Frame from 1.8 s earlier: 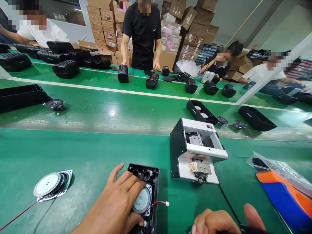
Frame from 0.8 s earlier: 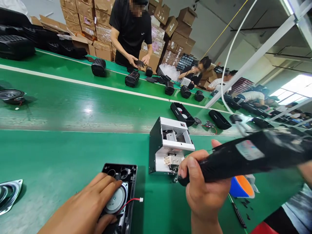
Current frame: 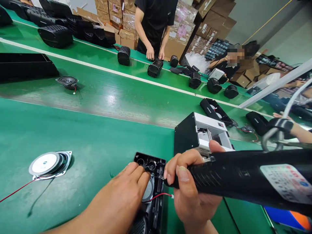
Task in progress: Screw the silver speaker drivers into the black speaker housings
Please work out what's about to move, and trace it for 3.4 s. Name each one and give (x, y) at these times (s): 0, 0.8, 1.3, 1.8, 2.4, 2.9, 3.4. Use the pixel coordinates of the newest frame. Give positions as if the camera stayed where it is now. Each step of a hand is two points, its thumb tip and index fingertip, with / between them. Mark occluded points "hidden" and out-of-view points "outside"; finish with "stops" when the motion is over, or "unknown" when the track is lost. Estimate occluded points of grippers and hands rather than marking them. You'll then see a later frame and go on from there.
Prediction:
black electric screwdriver: (249, 177) (241, 180) (229, 170) (232, 177) hidden outside outside
left hand: (138, 194)/(152, 189) (135, 191)/(149, 191) (134, 190)/(151, 182) (133, 190)/(147, 182) (138, 190)/(153, 178) (142, 200)/(153, 184) (137, 199)/(152, 186)
right hand: (181, 163)/(215, 143) (172, 170)/(202, 146) (160, 170)/(173, 152) (182, 174)/(209, 154) (259, 168)/outside unknown

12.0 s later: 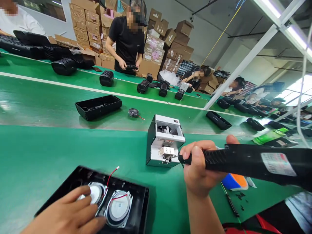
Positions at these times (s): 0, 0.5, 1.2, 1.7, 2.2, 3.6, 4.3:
black electric screwdriver: (253, 162) (212, 145) (198, 217) (176, 224) (176, 228) (243, 159) (240, 160)
black speaker housing: hidden (107, 214) (108, 217) (108, 218) (110, 218) (118, 207) (131, 208)
silver speaker driver: hidden (129, 201) (130, 201) (130, 202) (130, 203) (123, 191) (133, 189)
right hand: (195, 145)/(229, 135) (176, 148)/(197, 133) (165, 218)/(171, 217) (148, 220)/(166, 205) (150, 220)/(169, 207) (188, 146)/(223, 135) (187, 148)/(218, 138)

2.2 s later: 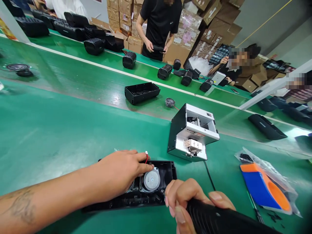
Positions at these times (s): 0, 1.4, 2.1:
black electric screwdriver: (219, 222) outside outside
black speaker housing: (134, 186) (140, 179) (150, 183)
silver speaker driver: (152, 179) (145, 168) (152, 169)
left hand: (135, 169)/(153, 170) (135, 188)/(144, 159) (146, 214)/(150, 165)
right hand: (183, 202)/(213, 200) (234, 142)/(309, 139) (235, 144)/(297, 140)

